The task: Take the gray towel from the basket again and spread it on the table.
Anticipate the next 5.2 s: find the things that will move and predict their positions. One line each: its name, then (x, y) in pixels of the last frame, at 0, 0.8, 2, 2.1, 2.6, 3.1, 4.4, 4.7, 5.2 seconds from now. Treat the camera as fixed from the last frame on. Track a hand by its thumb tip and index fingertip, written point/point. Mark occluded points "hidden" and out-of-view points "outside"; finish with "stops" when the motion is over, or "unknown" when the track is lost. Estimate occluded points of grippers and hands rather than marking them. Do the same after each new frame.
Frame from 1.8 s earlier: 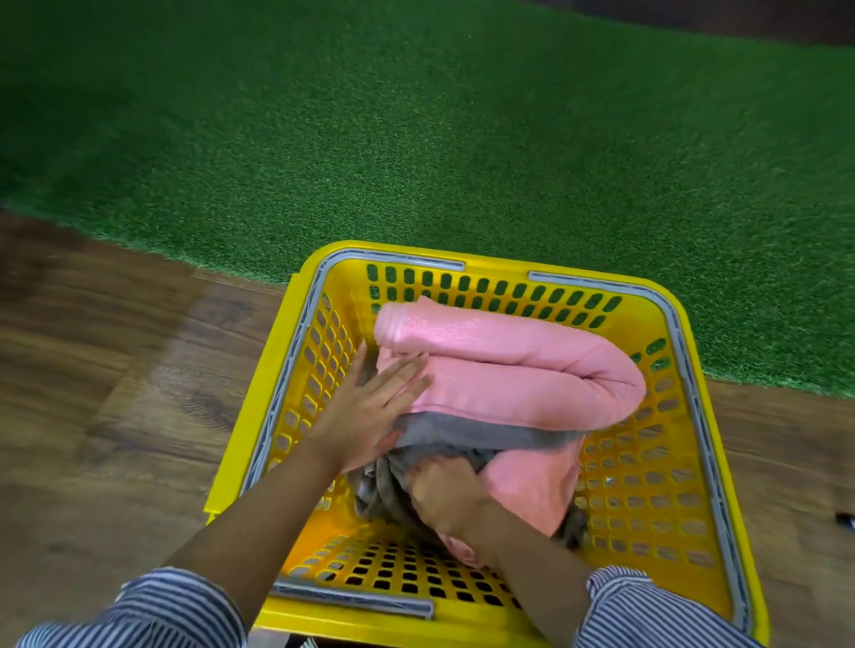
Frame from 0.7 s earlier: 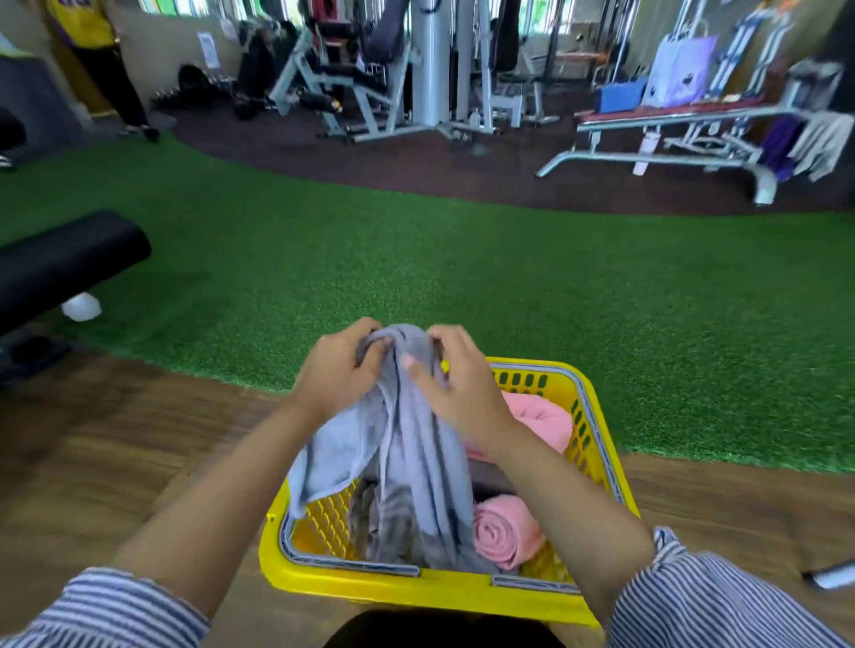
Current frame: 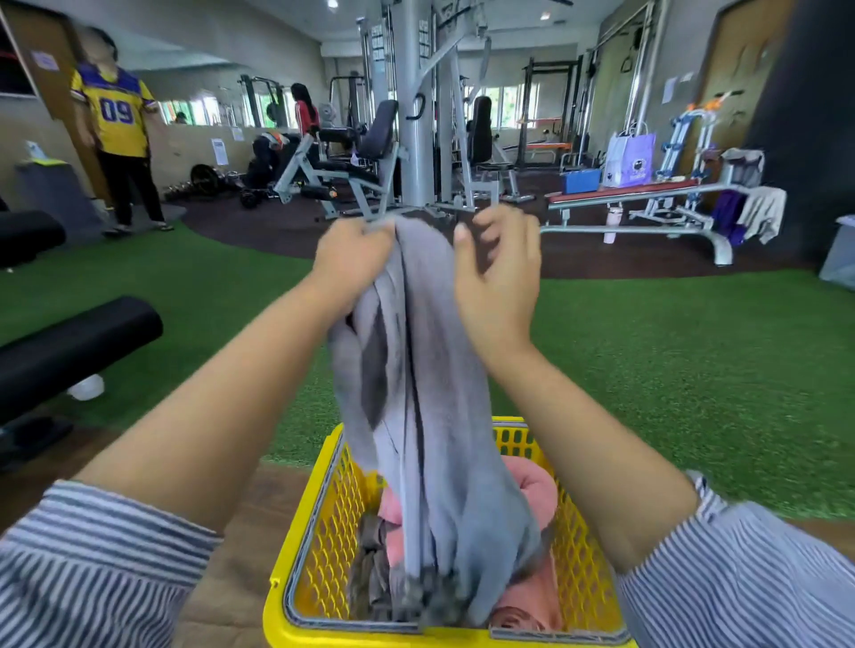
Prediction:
gray towel: (425, 408) (455, 464) (430, 448) (433, 462) (453, 487) (545, 164) outside outside outside
left hand: (393, 234)/(383, 264) (470, 363)/(455, 347) (318, 334)/(316, 340) (322, 358)/(325, 357) (331, 347)/(324, 365) (388, 47)/(375, 54) outside outside outside
right hand: (457, 246)/(458, 259) (499, 335)/(495, 328) (586, 305)/(585, 306) (593, 316)/(584, 313) (580, 367)/(595, 372) outside unknown

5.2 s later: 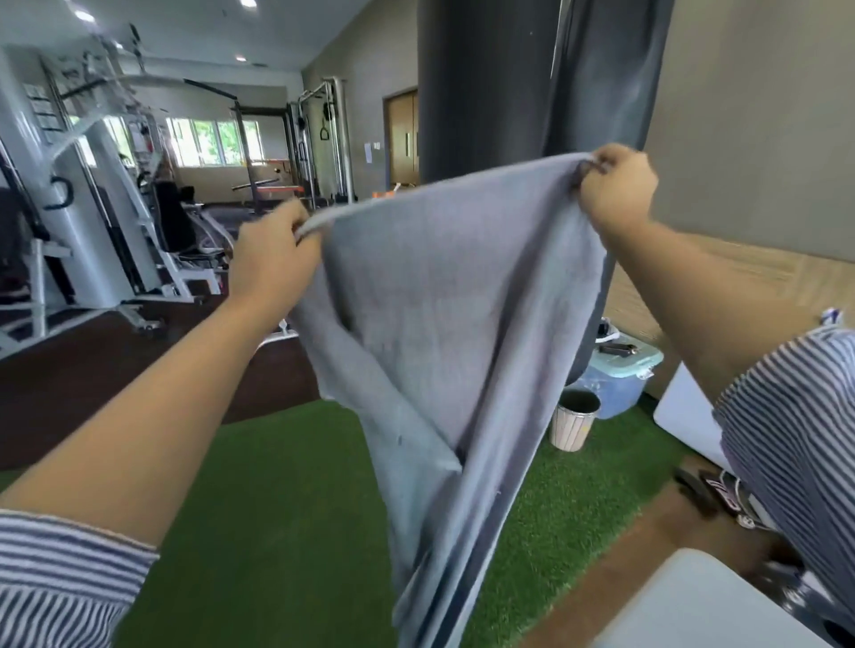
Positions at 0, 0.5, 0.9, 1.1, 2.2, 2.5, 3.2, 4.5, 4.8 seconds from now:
gray towel: (448, 347) (460, 412) (465, 491) (470, 508) outside outside hidden hidden hidden
left hand: (329, 235)/(309, 256) (338, 318)/(310, 340) (373, 442)/(344, 463) (394, 458)/(370, 478) outside outside unknown
right hand: (605, 183)/(587, 178) (634, 214)/(628, 212) (607, 365)/(600, 366) (614, 394)/(608, 391) outside outside unknown

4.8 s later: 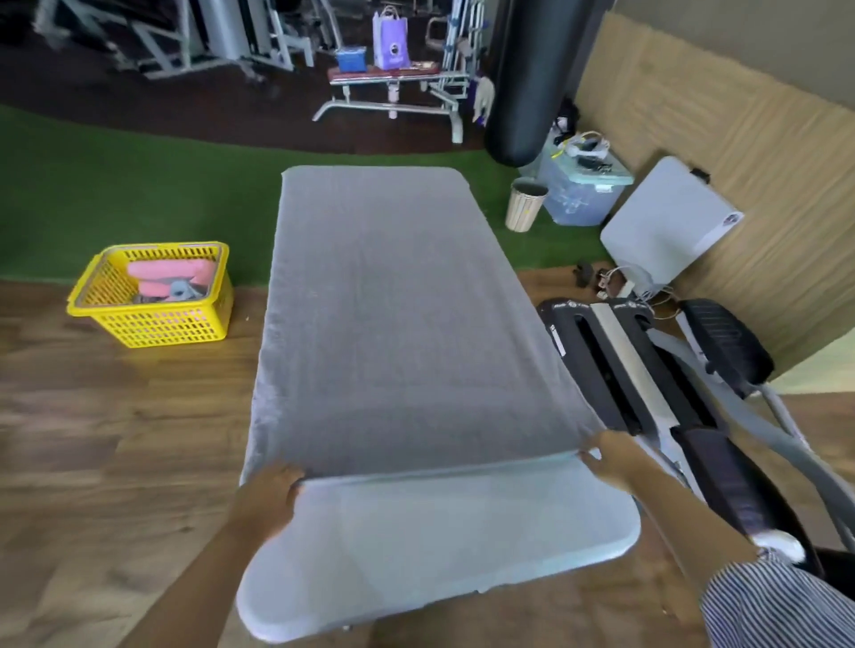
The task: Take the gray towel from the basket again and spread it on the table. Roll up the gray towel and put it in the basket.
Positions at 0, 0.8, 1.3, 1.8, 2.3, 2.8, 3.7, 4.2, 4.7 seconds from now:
gray towel: (394, 327) (421, 342) (432, 357) (431, 365) (424, 354) (425, 349) (428, 366) stops
left hand: (293, 494)/(297, 492) (290, 556)/(300, 548) (286, 600)/(290, 591) (276, 609)/(279, 605) (278, 580)/(268, 578) (301, 594)/(302, 577) (262, 606)/(283, 574) (279, 586)/(285, 566) (258, 614)/(281, 570)
right hand: (583, 453)/(577, 449) (615, 512)/(613, 510) (636, 533)/(633, 531) (634, 532)/(632, 533) (625, 524)/(630, 522) (629, 546)/(621, 532) (636, 535)/(623, 522) (631, 535)/(618, 520) (630, 534)/(622, 534)

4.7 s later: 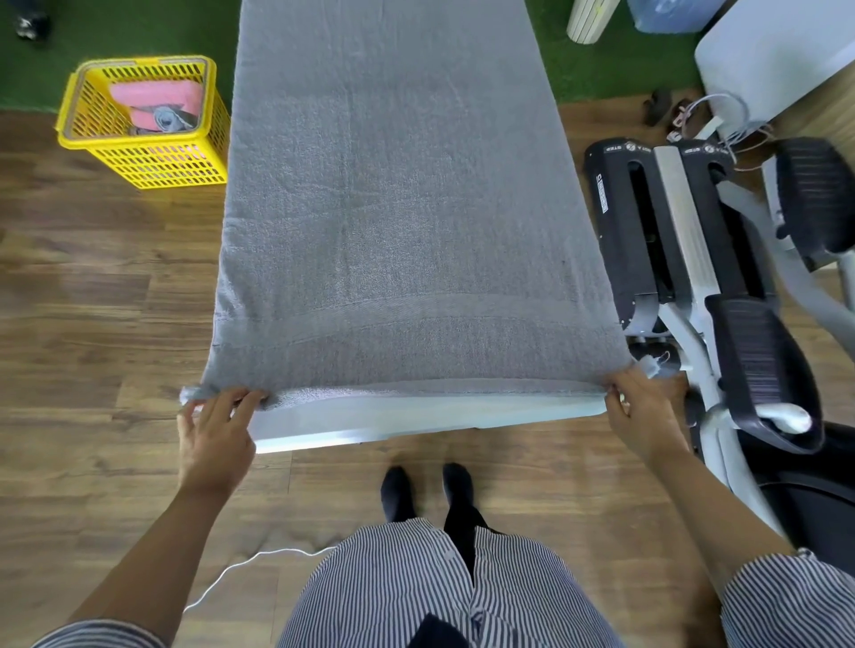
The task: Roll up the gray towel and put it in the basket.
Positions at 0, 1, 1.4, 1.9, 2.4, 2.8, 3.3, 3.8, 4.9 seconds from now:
left hand: (229, 431)/(252, 397) (242, 417)/(247, 401) (227, 437)/(237, 413) (239, 422)/(241, 404) (207, 441)/(227, 411) (228, 416)/(236, 399) (212, 426)/(233, 397) (239, 411)/(242, 398) (234, 412)/(234, 393)
right hand: (616, 395)/(607, 395) (627, 404)/(611, 378) (621, 391)/(611, 388) (618, 398)/(610, 382) (629, 393)/(616, 376) (621, 386)/(613, 377) (622, 387)/(615, 381) (613, 384)/(609, 373) (621, 401)/(612, 384)

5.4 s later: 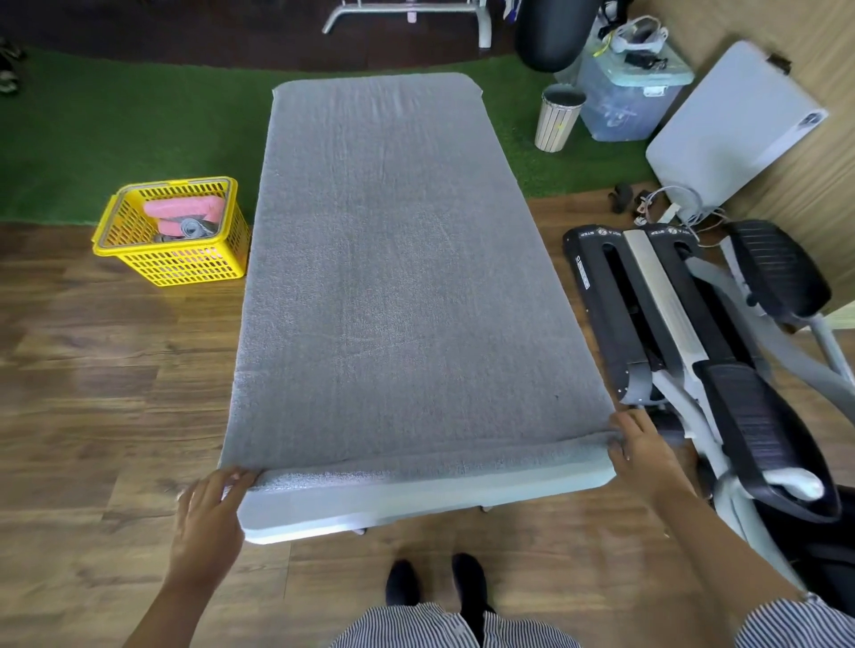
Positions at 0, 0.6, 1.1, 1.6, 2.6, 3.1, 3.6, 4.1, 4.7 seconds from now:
left hand: (218, 518)/(245, 475) (229, 512)/(253, 481) (257, 483)/(256, 473) (224, 508)/(255, 473) (228, 494)/(255, 464) (240, 490)/(258, 463) (239, 485)/(253, 471) (264, 484)/(263, 475) (249, 483)/(250, 472)
right hand: (616, 447)/(609, 430) (615, 452)/(608, 452) (612, 465)/(600, 439) (614, 456)/(613, 457) (611, 448)/(599, 432) (607, 443)/(592, 428) (602, 444)/(599, 432) (598, 457)/(588, 429) (611, 451)/(594, 435)

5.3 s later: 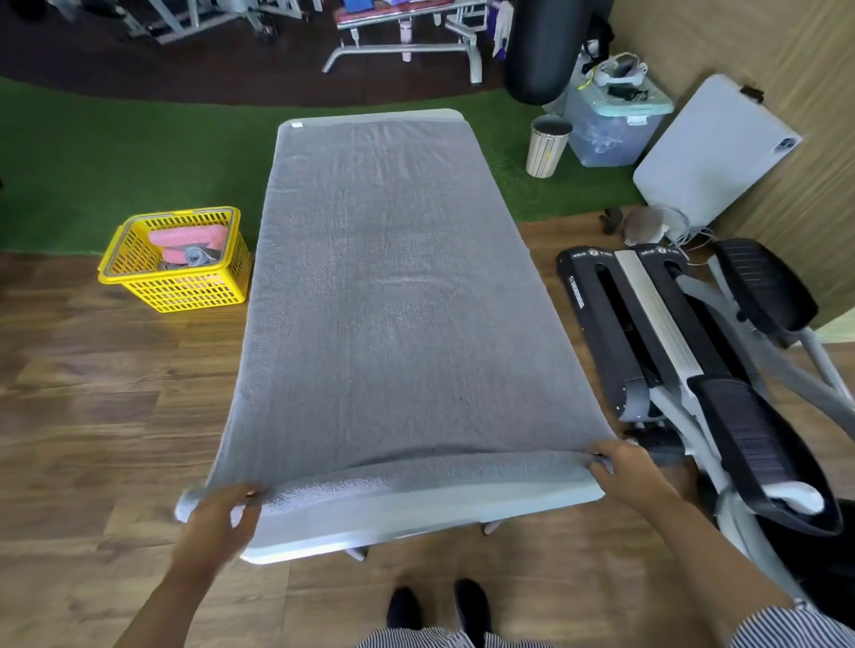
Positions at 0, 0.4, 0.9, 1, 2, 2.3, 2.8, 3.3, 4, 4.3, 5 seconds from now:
left hand: (252, 503)/(260, 496) (243, 513)/(248, 483) (226, 513)/(233, 501) (227, 509)/(233, 497) (257, 494)/(260, 478) (273, 495)/(270, 478) (266, 498)/(274, 484) (275, 486)/(278, 487) (240, 520)/(233, 483) (227, 496)/(240, 487) (246, 503)/(242, 485)
right hand: (599, 466)/(592, 461) (607, 472)/(592, 446) (610, 474)/(594, 464) (609, 473)/(593, 463) (605, 464)/(596, 449) (595, 461)/(584, 436) (596, 452)/(586, 443) (593, 461)/(582, 444) (595, 462)/(586, 439) (597, 460)/(589, 441) (592, 466)/(579, 443)

